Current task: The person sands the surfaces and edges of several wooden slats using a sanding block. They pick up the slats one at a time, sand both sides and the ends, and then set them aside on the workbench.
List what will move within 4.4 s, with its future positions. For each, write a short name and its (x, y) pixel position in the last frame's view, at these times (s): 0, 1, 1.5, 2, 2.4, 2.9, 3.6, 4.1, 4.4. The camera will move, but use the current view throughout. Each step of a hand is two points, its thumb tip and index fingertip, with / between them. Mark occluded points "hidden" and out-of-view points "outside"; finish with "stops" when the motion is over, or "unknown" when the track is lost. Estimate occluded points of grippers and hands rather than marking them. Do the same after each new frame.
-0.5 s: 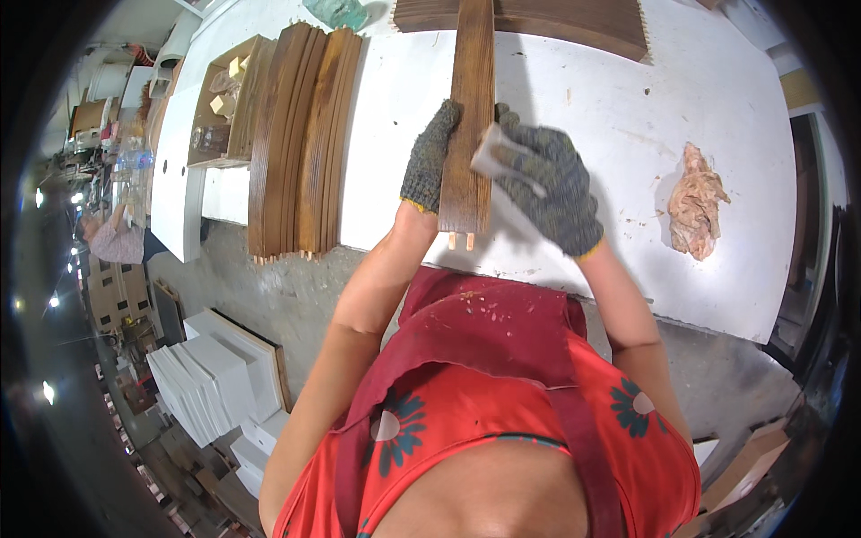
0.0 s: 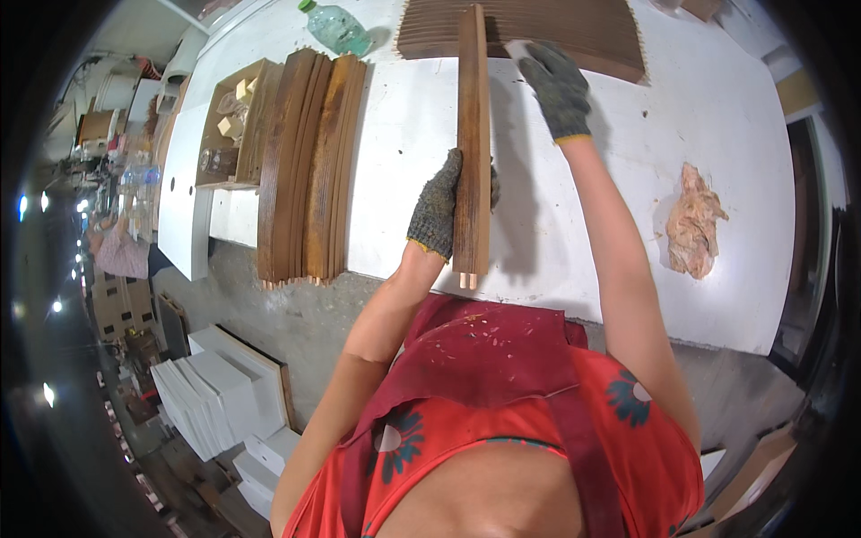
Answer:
dark wooden slat with dowels: (472, 134) (466, 140) (465, 144) (457, 146) (459, 144) (446, 141) (455, 134) (462, 124) (464, 136)
grey sanding block: (521, 54) (475, 273) (464, 268) (523, 250) (461, 264) (540, 234) (478, 252) (442, 170) (442, 269)
left hand: (459, 151)/(491, 153) (445, 145)/(487, 143) (438, 144)/(487, 143) (424, 140)/(478, 139) (427, 140)/(483, 141) (416, 152)/(467, 143) (427, 157)/(475, 155) (428, 156)/(456, 152) (435, 158)/(478, 156)
right hand: (523, 63)/(531, 46) (503, 295)/(484, 281) (491, 295)/(470, 276) (536, 281)/(524, 261) (487, 295)/(463, 278) (544, 260)/(545, 235) (492, 278)/(481, 256) (456, 190)/(444, 174) (462, 292)/(446, 288)

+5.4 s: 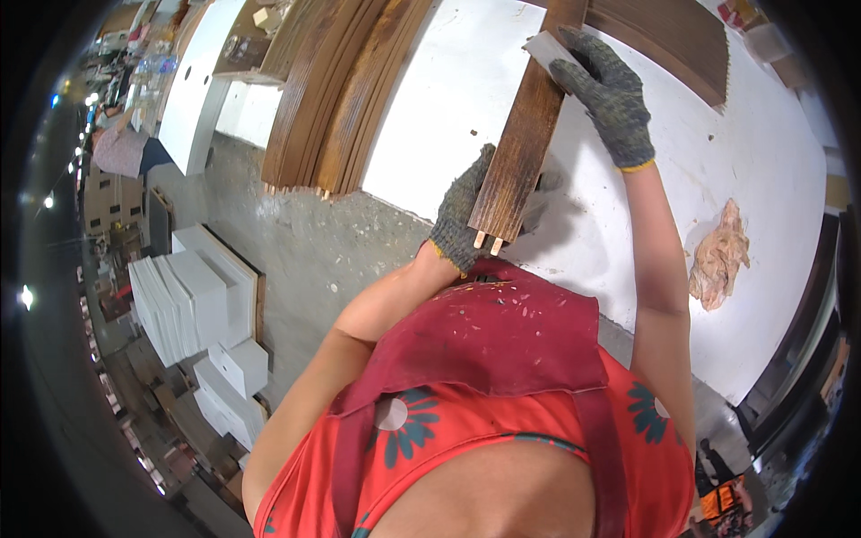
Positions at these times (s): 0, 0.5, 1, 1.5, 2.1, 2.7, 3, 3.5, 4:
dark wooden slat with dowels: (537, 105) (535, 96) (532, 85) (537, 95) (503, 153) (454, 129) (378, 65) (371, 55) (358, 79)
grey sanding block: (549, 52) (486, 173) (486, 156) (466, 189) (556, 50) (630, 119) (616, 138) (616, 138) (634, 146)
left hand: (485, 153)/(534, 158) (477, 189)/(508, 175) (467, 180)/(503, 171) (476, 201)/(496, 189) (432, 239)/(460, 236) (405, 255)/(411, 222) (370, 177)/(332, 138) (348, 157)/(329, 133) (417, 188)/(414, 167)
right hand: (549, 68)/(556, 36) (496, 197)/(477, 150) (500, 182)/(480, 132) (488, 215)/(461, 178) (555, 61)/(555, 39) (631, 128)/(640, 110) (613, 148)/(627, 125) (615, 148)/(628, 127) (630, 151)/(645, 137)

